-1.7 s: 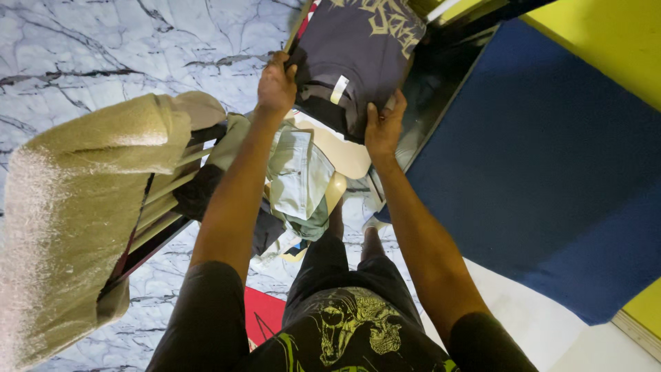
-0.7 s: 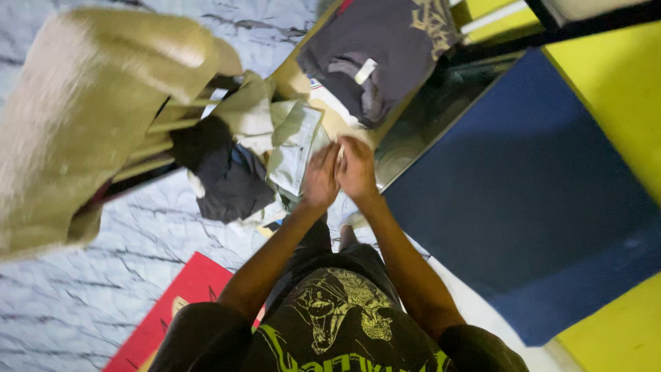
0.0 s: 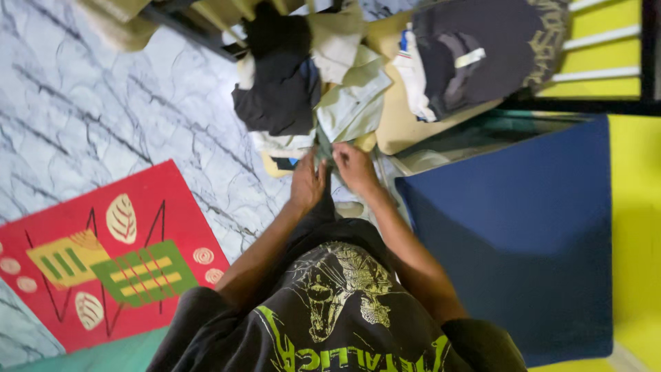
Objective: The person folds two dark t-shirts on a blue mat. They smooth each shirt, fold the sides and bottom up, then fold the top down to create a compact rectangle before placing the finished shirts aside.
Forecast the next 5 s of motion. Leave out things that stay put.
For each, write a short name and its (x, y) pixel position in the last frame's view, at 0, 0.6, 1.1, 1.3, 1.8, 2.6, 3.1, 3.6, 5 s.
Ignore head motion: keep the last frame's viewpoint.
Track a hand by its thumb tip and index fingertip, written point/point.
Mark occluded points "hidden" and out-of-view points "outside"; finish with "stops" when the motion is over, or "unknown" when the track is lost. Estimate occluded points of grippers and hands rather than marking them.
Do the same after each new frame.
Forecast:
dark t-shirt with blue Metallica print: (277, 74) (282, 118) (287, 136) (316, 150) (409, 185) (503, 182) (461, 150) (468, 155) (488, 145)
left hand: (322, 162)/(314, 148) (282, 164)/(287, 162) (257, 143)/(283, 138) (281, 127)/(298, 123) (429, 236)/(436, 218) (477, 155)/(455, 144) (447, 84)/(430, 88) (463, 134)/(503, 83) (445, 105)/(481, 63)
right hand: (334, 153)/(334, 146) (296, 148)/(302, 141) (343, 194)/(331, 184) (402, 210)/(390, 204) (467, 219)/(445, 180) (498, 210)/(522, 219) (440, 171)/(465, 172) (471, 177)/(466, 166) (501, 197)/(495, 201)

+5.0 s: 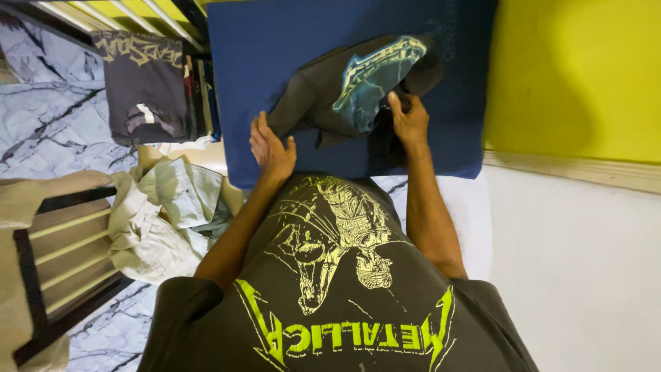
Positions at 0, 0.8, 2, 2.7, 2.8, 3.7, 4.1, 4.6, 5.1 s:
dark t-shirt with blue Metallica print: (356, 91) (314, 108) (301, 128) (303, 132) (305, 124) (315, 132) (319, 124) (324, 68) (328, 102)
left hand: (291, 140)/(260, 116) (313, 99)/(314, 98) (251, 140)/(251, 144) (231, 128)/(242, 134) (227, 115)/(239, 121) (260, 113)/(238, 119) (278, 114)/(268, 121) (218, 83)/(230, 85) (236, 168)/(235, 169)
right hand: (391, 97)/(403, 98) (325, 121)/(321, 108) (359, 140)/(364, 130) (367, 113)/(363, 102) (374, 94)/(377, 91) (373, 168)/(385, 130) (367, 136)/(374, 120) (423, 94)/(430, 80) (413, 171)/(412, 152)

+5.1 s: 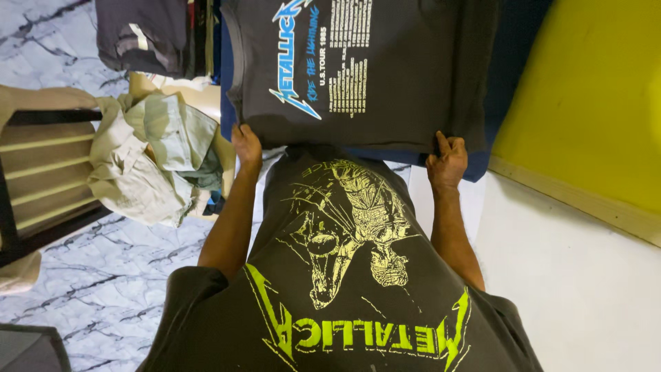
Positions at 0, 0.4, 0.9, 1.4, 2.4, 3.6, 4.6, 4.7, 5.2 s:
dark t-shirt with blue Metallica print: (356, 62) (354, 64) (350, 70) (381, 70) (361, 84) (367, 70) (362, 68) (361, 67) (378, 64)
left hand: (243, 120)/(240, 121) (256, 101)/(231, 103) (266, 104)/(235, 97) (255, 101)/(249, 105) (253, 146)/(255, 151) (234, 55)/(240, 59) (221, 94)/(221, 96) (233, 99)/(228, 97) (253, 111)/(243, 108)
right hand: (435, 155)/(438, 134) (437, 133)/(445, 121) (450, 80)/(461, 84) (474, 106)/(499, 113) (460, 155)/(461, 161) (512, 75)/(519, 74) (506, 105)/(511, 111) (499, 107)/(515, 109) (292, 122)/(283, 96)

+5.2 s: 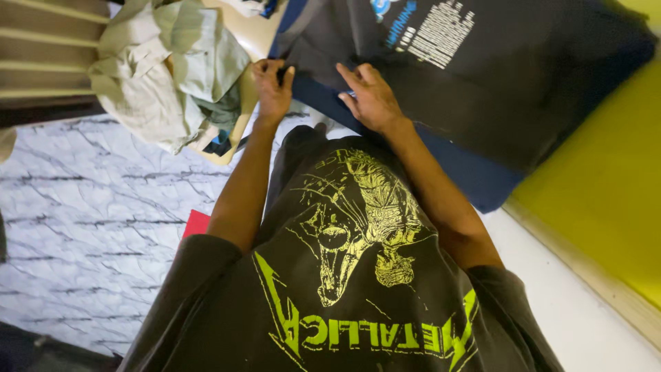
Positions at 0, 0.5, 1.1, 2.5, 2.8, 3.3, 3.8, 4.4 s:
dark t-shirt with blue Metallica print: (449, 62) (452, 67) (449, 77) (395, 51) (391, 51) (378, 44) (373, 35) (381, 36)
left hand: (292, 69)/(281, 62) (305, 77)/(290, 76) (302, 69)/(291, 66) (225, 33)/(220, 30) (253, 39)/(230, 25) (402, 128)/(445, 85) (402, 130)/(447, 86) (399, 132)/(443, 90)
right hand: (340, 98)/(340, 66) (330, 94)/(345, 57) (349, 113)/(367, 82) (480, 152)/(473, 164) (464, 153)/(468, 167) (479, 88)/(510, 91) (489, 77)/(498, 75) (523, 60)/(533, 69)

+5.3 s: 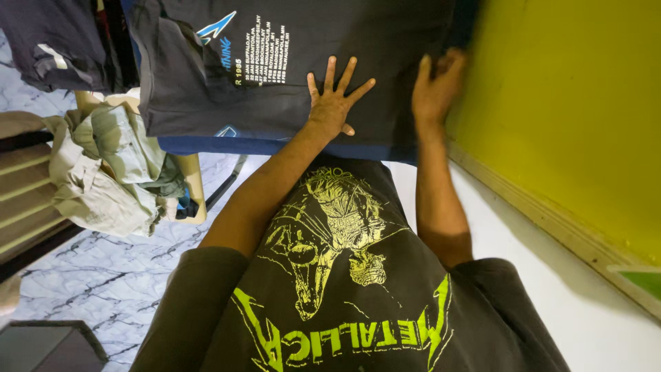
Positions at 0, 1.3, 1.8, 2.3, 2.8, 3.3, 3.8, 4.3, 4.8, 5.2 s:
dark t-shirt with blue Metallica print: (289, 64) (306, 67) (306, 67) (306, 67) (306, 67) (311, 69) (331, 58) (332, 59) (330, 53) (325, 54)
left hand: (351, 135)/(373, 80) (294, 130)/(286, 101) (271, 129)/(211, 102) (240, 123)/(180, 104) (243, 132)/(193, 99) (247, 136)/(209, 102) (237, 137)/(202, 100) (221, 51)/outside (219, 51)/(245, 25) (206, 44)/(212, 31)
right hand: (425, 59)/(448, 52) (410, 113)/(441, 100) (352, 124)/(411, 100) (365, 124)/(430, 101) (293, 137)/(292, 106) (245, 102)/(247, 69) (268, 51)/(272, 45) (267, 46)/(270, 42) (267, 50)/(268, 51) (264, 58)/(265, 53)

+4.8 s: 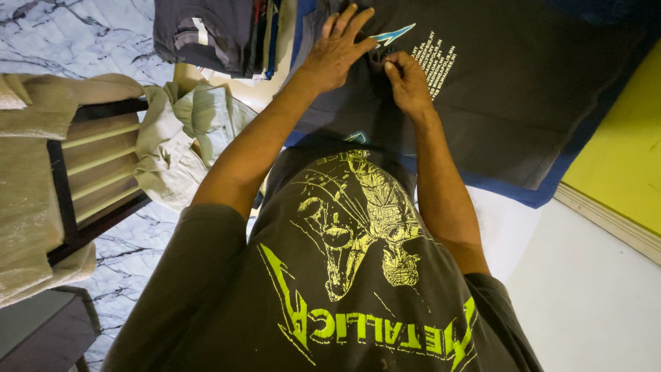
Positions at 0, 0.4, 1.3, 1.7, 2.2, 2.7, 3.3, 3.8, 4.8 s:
dark t-shirt with blue Metallica print: (449, 79) (449, 79) (444, 81) (444, 79) (439, 75) (414, 70) stops
left hand: (340, 56)/(377, 39) (335, 48)/(349, 38) (310, 95)/(297, 87) (309, 71)/(301, 74) (335, 112)/(325, 87) (339, 113)/(316, 76) (344, 121)/(306, 74) (393, 156)/(415, 128) (404, 146)/(408, 132)
right hand: (387, 65)/(386, 66) (385, 71)/(386, 67) (378, 113)/(385, 120) (376, 98)/(378, 111) (357, 111)/(379, 117) (371, 120)/(413, 99) (439, 137)/(494, 145) (443, 133)/(501, 133) (476, 123)/(499, 130)

